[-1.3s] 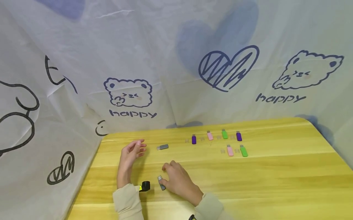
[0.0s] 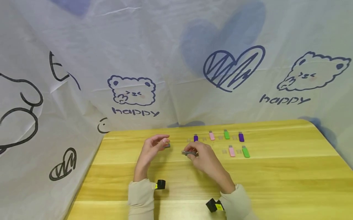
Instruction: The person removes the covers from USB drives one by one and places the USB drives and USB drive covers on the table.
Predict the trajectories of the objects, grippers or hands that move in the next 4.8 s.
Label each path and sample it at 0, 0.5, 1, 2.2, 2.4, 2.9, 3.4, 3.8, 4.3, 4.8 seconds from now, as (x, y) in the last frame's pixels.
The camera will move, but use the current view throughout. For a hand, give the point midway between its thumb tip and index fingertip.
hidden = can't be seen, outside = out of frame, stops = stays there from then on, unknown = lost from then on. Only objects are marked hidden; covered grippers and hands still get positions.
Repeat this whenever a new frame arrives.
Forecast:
gray USB drive: (190, 153) (196, 146) (197, 146) (196, 148) (196, 148) (197, 149) (204, 149) (212, 141) (216, 146) (214, 149)
clear USB drive cover: (184, 152) (192, 145) (193, 144) (193, 146) (193, 147) (194, 147) (187, 146) (186, 145) (188, 147) (191, 148)
left hand: (167, 137) (185, 140) (192, 142) (191, 143) (191, 143) (192, 144) (187, 141) (184, 142) (186, 144) (189, 146)
right hand: (184, 152) (193, 144) (194, 144) (194, 147) (194, 147) (195, 148) (203, 147) (210, 140) (213, 142) (212, 146)

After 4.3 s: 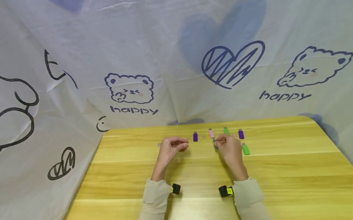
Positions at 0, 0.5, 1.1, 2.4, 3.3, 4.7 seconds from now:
clear USB drive cover: (188, 145) (190, 146) (195, 146) (208, 149) stops
left hand: (186, 142) (188, 144) (192, 145) (206, 146) (189, 135) (150, 129)
right hand: (212, 140) (211, 144) (214, 144) (230, 132) (225, 133) (164, 142)

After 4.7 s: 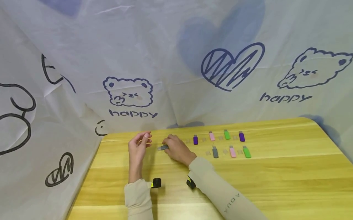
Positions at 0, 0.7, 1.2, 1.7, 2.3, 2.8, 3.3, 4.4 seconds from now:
gray USB drive: (164, 147) (164, 148) (177, 147) (194, 145) (194, 143) (193, 144) (194, 145) (199, 143)
clear USB drive cover: (159, 149) (161, 149) (172, 147) (189, 144) (190, 142) (191, 142) (191, 143) (180, 140)
left hand: (149, 132) (150, 132) (155, 133) (167, 135) (185, 138) (189, 140) (189, 140) (178, 137)
right hand: (163, 145) (163, 146) (173, 146) (188, 144) (192, 142) (191, 143) (191, 143) (197, 142)

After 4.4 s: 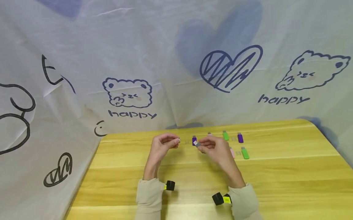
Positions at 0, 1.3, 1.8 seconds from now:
gray USB drive: (197, 144) (195, 154) (194, 156)
clear USB drive cover: (179, 141) (180, 146) (182, 148)
left hand: (177, 138) (178, 144) (180, 146)
right hand: (196, 143) (193, 150) (194, 150)

